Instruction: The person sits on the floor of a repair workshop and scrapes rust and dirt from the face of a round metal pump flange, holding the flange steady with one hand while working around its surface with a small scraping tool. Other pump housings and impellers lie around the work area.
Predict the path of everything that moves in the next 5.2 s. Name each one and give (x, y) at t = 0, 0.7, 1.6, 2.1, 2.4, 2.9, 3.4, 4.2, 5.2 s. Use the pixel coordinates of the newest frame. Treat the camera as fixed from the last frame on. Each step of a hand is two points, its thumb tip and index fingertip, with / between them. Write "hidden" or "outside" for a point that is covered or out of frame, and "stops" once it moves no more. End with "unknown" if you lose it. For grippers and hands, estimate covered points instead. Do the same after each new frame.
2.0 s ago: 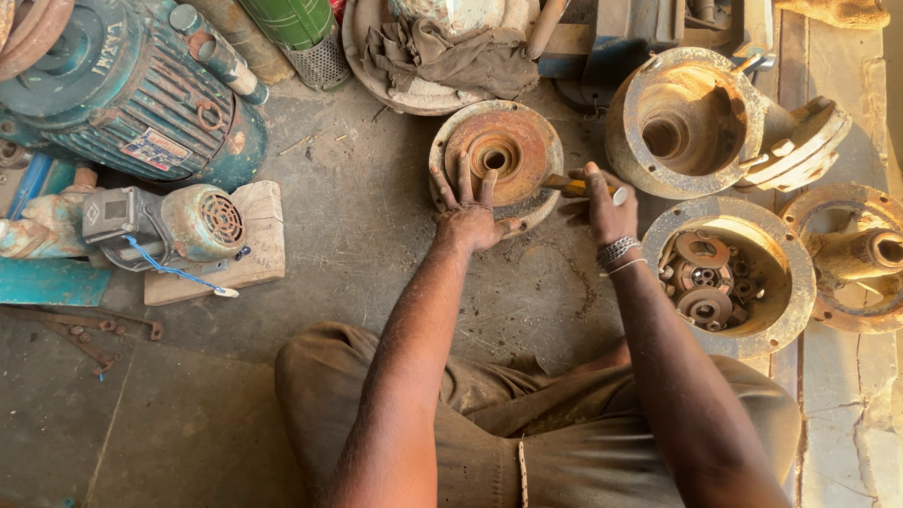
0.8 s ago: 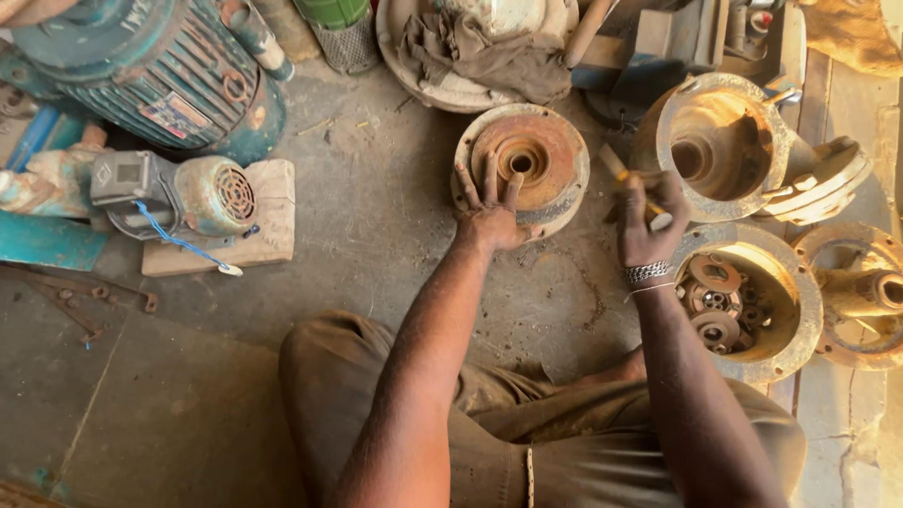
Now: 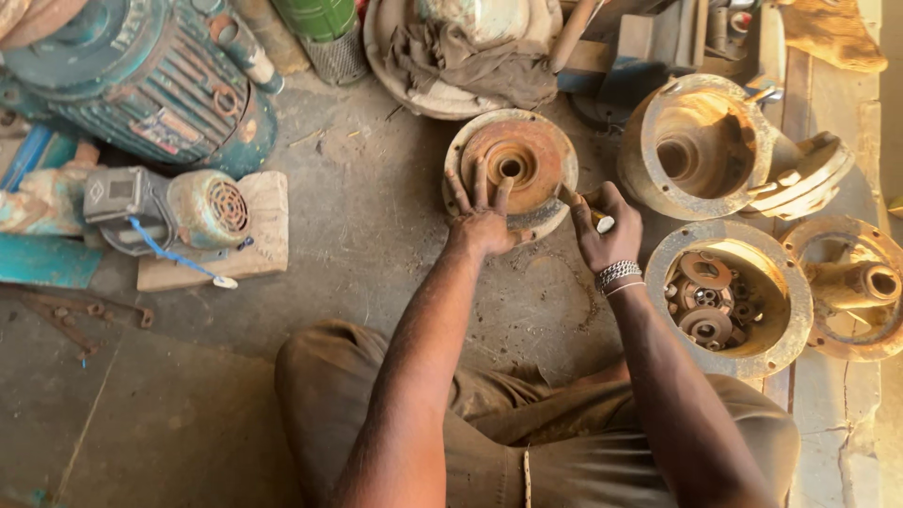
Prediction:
small yellow scraping tool with metal handle: (583, 207) (618, 192) (609, 198) (576, 215) (578, 213) (579, 217) (605, 199) (597, 198) (569, 217)
right hand: (585, 197)/(593, 203) (612, 183)/(618, 194) (603, 191)/(605, 198) (579, 205)/(589, 202) (578, 205)/(584, 212) (584, 199)/(594, 210) (597, 195)/(597, 211) (586, 195)/(592, 200) (575, 206)/(584, 214)

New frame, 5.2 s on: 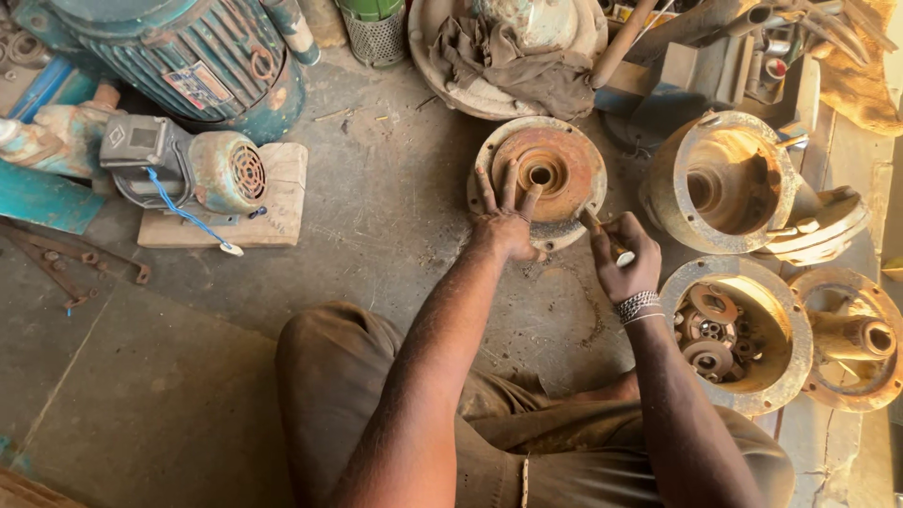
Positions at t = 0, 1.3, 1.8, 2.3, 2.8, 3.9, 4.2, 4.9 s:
small yellow scraping tool with metal handle: (602, 237) (647, 220) (617, 225) (615, 230) (640, 217) (644, 220) (638, 219) (616, 232)
right hand: (611, 227)/(618, 236) (639, 213)/(642, 215) (618, 216)/(624, 223) (625, 213)/(630, 223) (632, 212)/(639, 215) (638, 211)/(640, 223) (631, 215)/(630, 229) (626, 218)/(630, 228)

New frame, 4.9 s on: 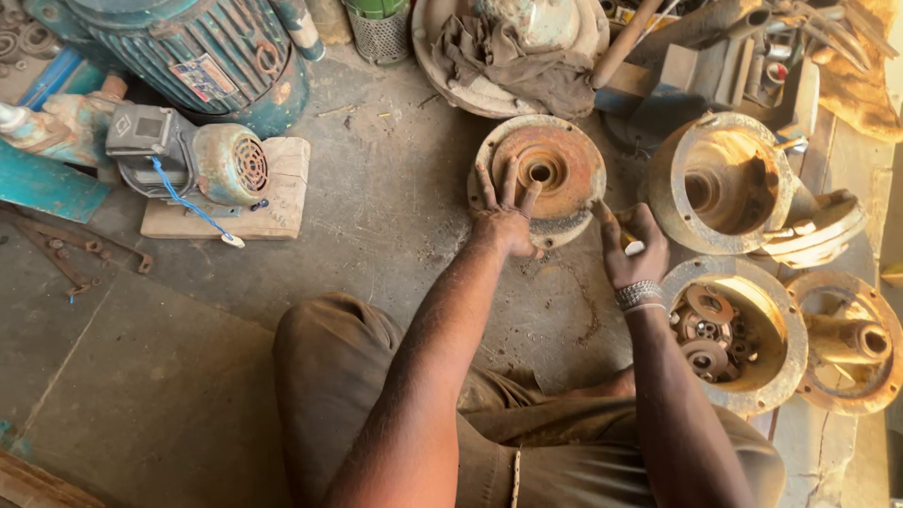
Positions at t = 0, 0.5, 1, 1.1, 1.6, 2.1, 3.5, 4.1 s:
small yellow scraping tool with metal handle: (614, 226) (636, 215) (642, 216) (634, 217) (651, 212) (622, 223) (612, 223) (614, 225)
right hand: (624, 212)/(628, 222) (629, 211)/(640, 209) (630, 211)/(643, 212) (622, 211)/(636, 210) (640, 199)/(647, 211) (619, 207)/(622, 219) (623, 212)/(627, 218) (619, 216)/(624, 214)

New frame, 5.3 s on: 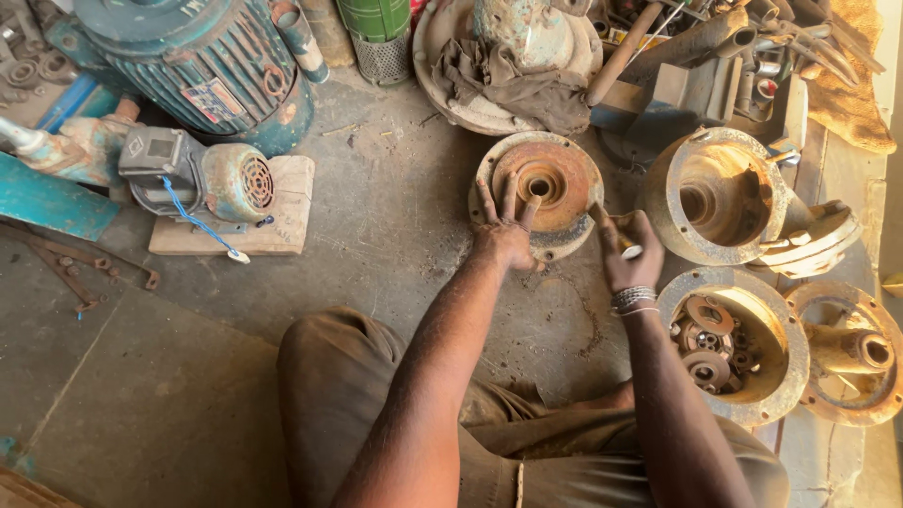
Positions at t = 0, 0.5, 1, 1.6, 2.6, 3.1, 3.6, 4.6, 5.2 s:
small yellow scraping tool with metal handle: (612, 230) (638, 220) (634, 223) (640, 223) (636, 224) (624, 233) stops
right hand: (620, 220)/(623, 224) (625, 220)/(638, 212) (626, 213)/(630, 224) (635, 214)/(633, 227) (629, 216)/(631, 225) (622, 218)/(627, 228) (615, 221)/(622, 230) (622, 224)/(637, 217) (622, 224)/(624, 231)

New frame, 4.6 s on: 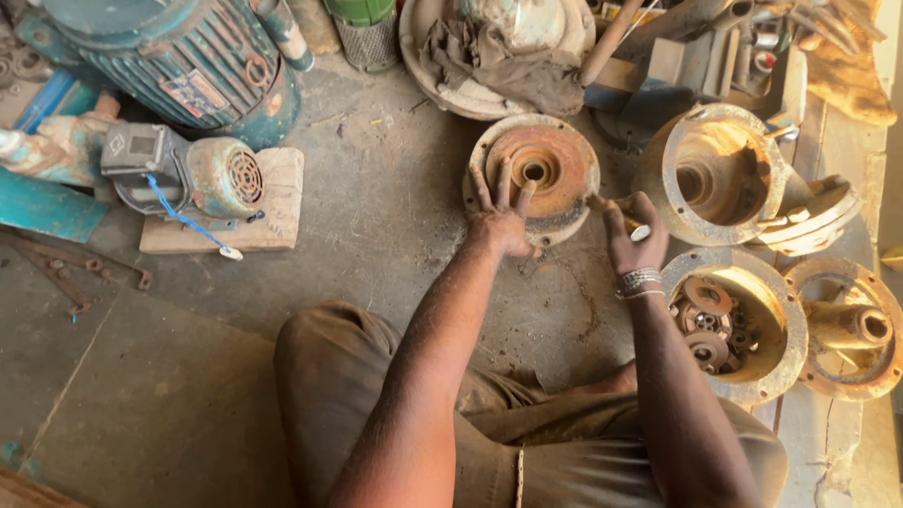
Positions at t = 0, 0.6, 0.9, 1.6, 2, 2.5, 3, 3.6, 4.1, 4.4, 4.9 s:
small yellow scraping tool with metal handle: (617, 216) (618, 217) (612, 219) (637, 207) (629, 208) (634, 207) (601, 223) (594, 225) (615, 217) (681, 216) (692, 219)
left hand: (536, 259)/(529, 178) (534, 259)/(531, 178) (536, 259)/(530, 179) (535, 258)/(529, 178) (536, 258)/(528, 178) (535, 256)/(530, 177) (536, 257)/(529, 177) (536, 256)/(530, 176) (554, 236)/(527, 170) (531, 175)/(457, 182) (533, 174)/(477, 183)
right hand: (617, 206)/(632, 198) (617, 205)/(620, 212) (613, 213)/(619, 208) (630, 194)/(630, 208) (620, 198)/(621, 211) (627, 196)/(625, 209) (608, 205)/(610, 217) (600, 203)/(607, 223) (619, 194)/(613, 217) (709, 200)/(675, 211) (711, 202)/(684, 218)

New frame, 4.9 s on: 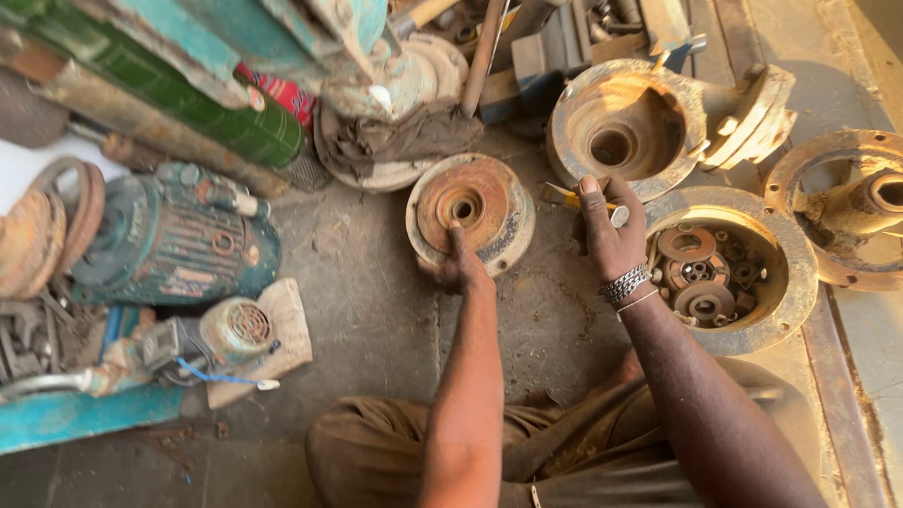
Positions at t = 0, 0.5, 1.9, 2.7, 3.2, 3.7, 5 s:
small yellow scraping tool with metal handle: (584, 203) (528, 237) (529, 215) (530, 227) (530, 217) (527, 212) (534, 218)
left hand: (456, 217)/(419, 245) (458, 227)/(403, 186) (500, 261)/(459, 202) (502, 261)/(464, 205) (488, 259)/(461, 199) (496, 260)/(469, 208) (485, 264)/(465, 206)
right hand: (588, 182)/(580, 204) (522, 218)/(531, 239) (523, 208)/(529, 221) (521, 216)/(537, 196) (511, 213)/(531, 204) (515, 206)/(527, 220) (524, 206)/(540, 222)

